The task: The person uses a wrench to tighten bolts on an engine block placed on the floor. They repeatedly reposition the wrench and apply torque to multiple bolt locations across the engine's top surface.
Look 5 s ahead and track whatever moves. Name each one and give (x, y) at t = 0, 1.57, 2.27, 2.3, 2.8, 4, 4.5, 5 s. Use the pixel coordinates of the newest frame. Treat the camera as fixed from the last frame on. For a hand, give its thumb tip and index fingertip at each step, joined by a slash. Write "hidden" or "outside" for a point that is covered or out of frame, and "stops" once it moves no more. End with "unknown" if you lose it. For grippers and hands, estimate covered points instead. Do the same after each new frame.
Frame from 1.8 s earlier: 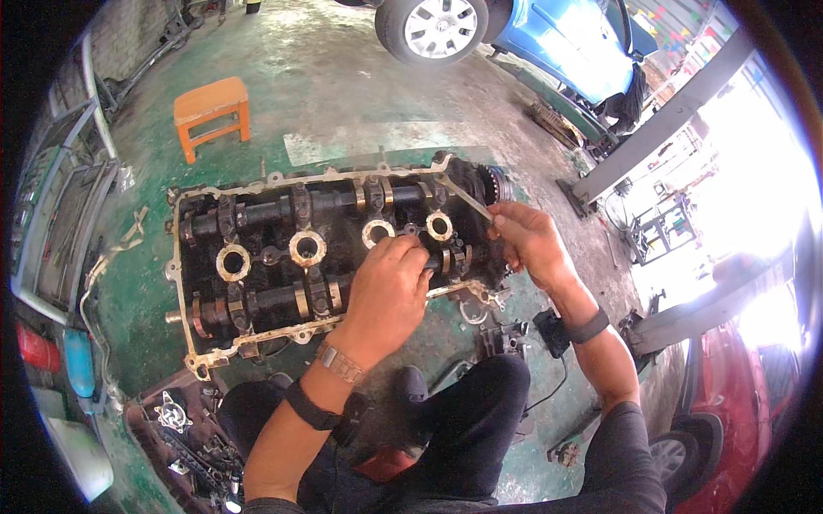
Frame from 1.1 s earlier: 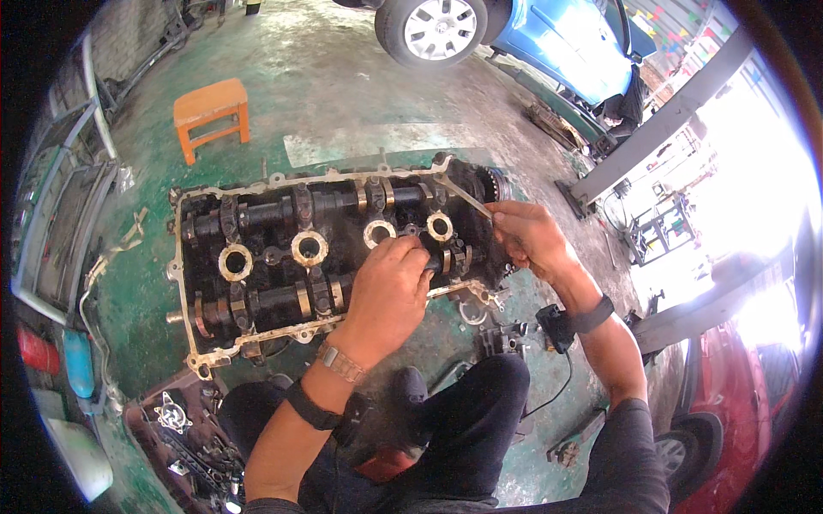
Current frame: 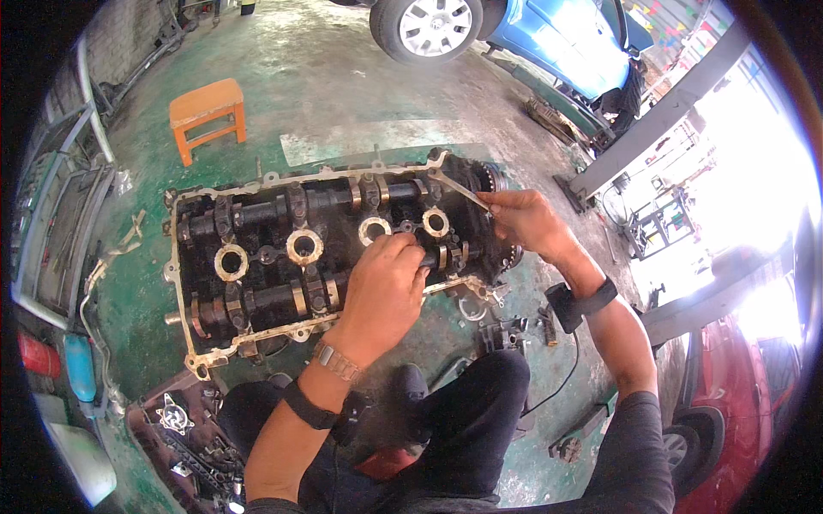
silver combination wrench: (468, 194) (471, 186) (461, 147) (460, 146) (436, 131) (494, 176) (472, 189) (448, 200)
right hand: (491, 210)/(476, 200) (494, 189)/(496, 193) (471, 118)/(475, 121) (470, 117)/(474, 119) (424, 102)/(436, 83) (528, 187)/(519, 183) (502, 228)/(494, 216) (462, 256)/(454, 228)

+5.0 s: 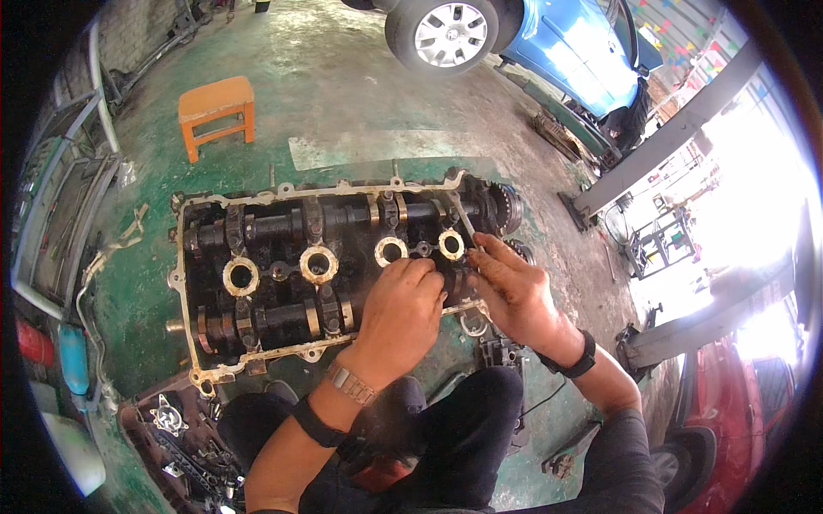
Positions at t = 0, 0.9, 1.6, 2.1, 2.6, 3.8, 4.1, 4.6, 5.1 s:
silver combination wrench: (465, 222) (455, 225) (447, 227) (447, 227) (446, 226) (449, 226) (449, 225) (454, 222) (462, 224)
left hand: (440, 296)/(438, 282) (415, 280)/(425, 249) (408, 273)/(413, 234) (407, 275)/(415, 234) (406, 273)/(415, 235) (427, 274)/(415, 240) stops
right hand: (476, 280)/(470, 251) (445, 282)/(443, 261) (431, 281)/(435, 270) (432, 284)/(433, 272) (426, 283)/(427, 267) (426, 298)/(430, 253) (424, 296)/(428, 248) (440, 295)/(440, 254) (465, 285)/(455, 252)

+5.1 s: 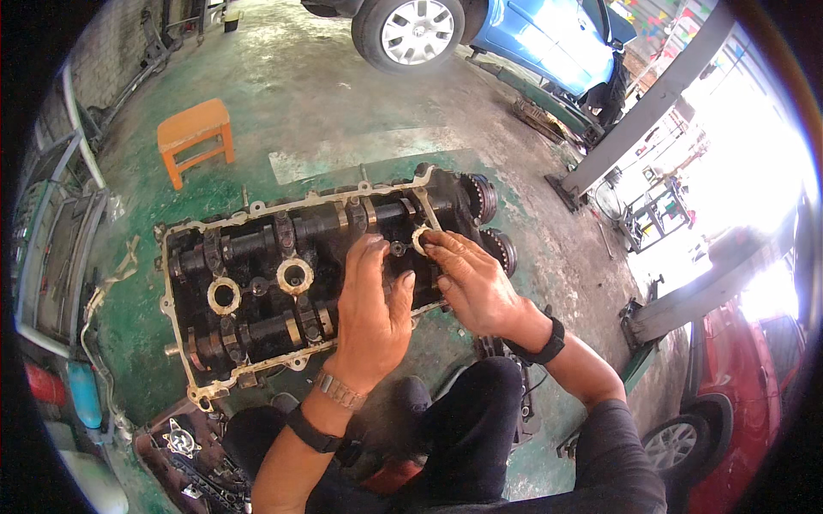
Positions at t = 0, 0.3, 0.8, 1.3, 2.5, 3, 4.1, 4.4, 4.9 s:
silver combination wrench: (433, 220) (447, 216) (458, 188) (442, 155) (469, 201) (453, 159) (457, 189) (460, 214) (453, 221)
right hand: (444, 281)/(429, 248) (477, 256)/(463, 227) (489, 181)/(488, 173) (444, 125)/(458, 113) (501, 217)/(489, 208) (472, 138)/(470, 137) (470, 189)/(461, 182) (485, 241)/(474, 218) (477, 259)/(470, 228)

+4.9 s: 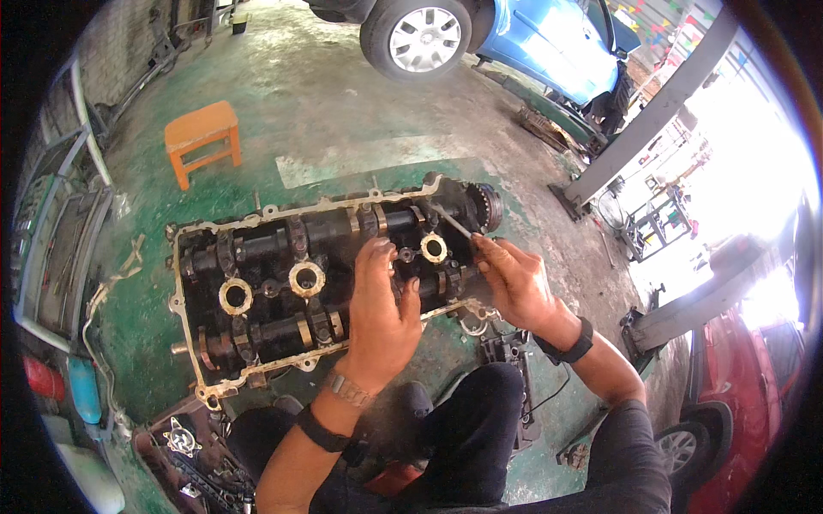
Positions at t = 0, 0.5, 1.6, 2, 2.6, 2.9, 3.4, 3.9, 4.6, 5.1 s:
silver combination wrench: (460, 229) (458, 225) (465, 215) (469, 191) (434, 149) (392, 192) (473, 209) (468, 167) (455, 209) (500, 227)
right hand: (483, 266)/(477, 236) (483, 260)/(474, 234) (490, 234)/(486, 219) (499, 177)/(498, 177) (422, 125)/(435, 103) (376, 214)/(381, 188) (506, 226)/(493, 217) (478, 153)/(483, 131) (446, 218)/(447, 203) (526, 234)/(516, 224)

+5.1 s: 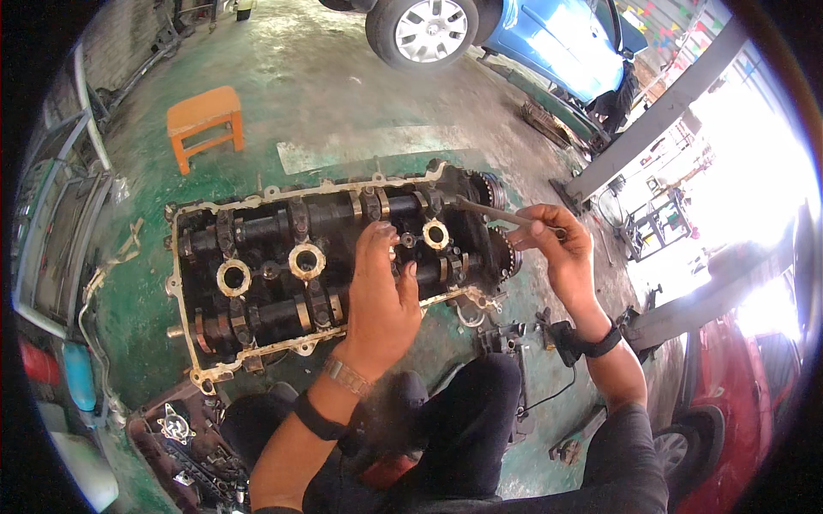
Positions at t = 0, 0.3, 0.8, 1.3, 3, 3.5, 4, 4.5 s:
silver combination wrench: (503, 216) (503, 218) (426, 231) (414, 242) (406, 249) (403, 249) stops
left hand: (404, 264)/(391, 223) (400, 260)/(389, 221) (391, 270)/(376, 240) (400, 275)/(381, 238) (399, 276)/(380, 230) (392, 274)/(380, 228) stops
right hand: (529, 224)/(519, 214) (534, 232)/(518, 218) (469, 266)/(453, 253) (452, 282)/(437, 265) (428, 299)/(420, 274) (428, 299)/(413, 267) (419, 308)/(406, 271) (416, 308)/(404, 271)

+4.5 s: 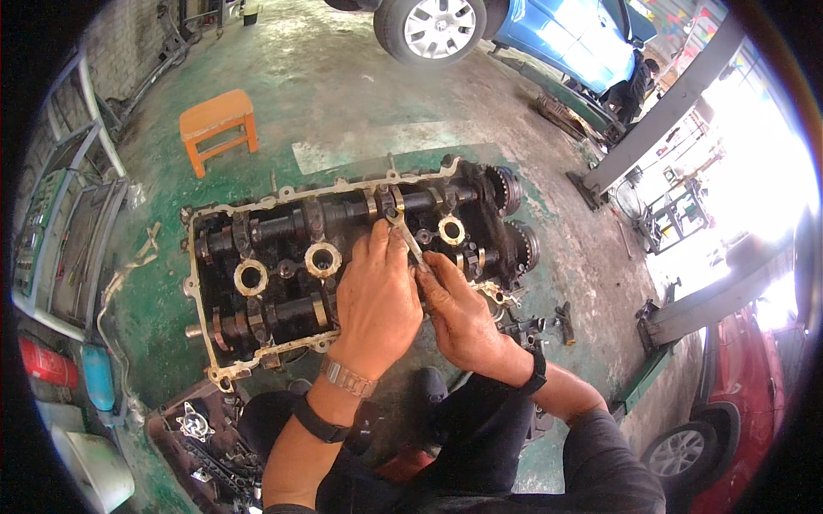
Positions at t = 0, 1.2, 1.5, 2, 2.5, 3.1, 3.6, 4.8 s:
silver combination wrench: (413, 245) (407, 242) (407, 244) (413, 240) (445, 218) (454, 259) (445, 244) (423, 255)
right hand: (433, 304)/(420, 267) (424, 303)/(411, 261) (424, 302)/(415, 262) (436, 304)/(421, 265) (489, 225)/(483, 209) (492, 262)/(481, 255) (489, 262)/(473, 252) (448, 293)/(433, 274)

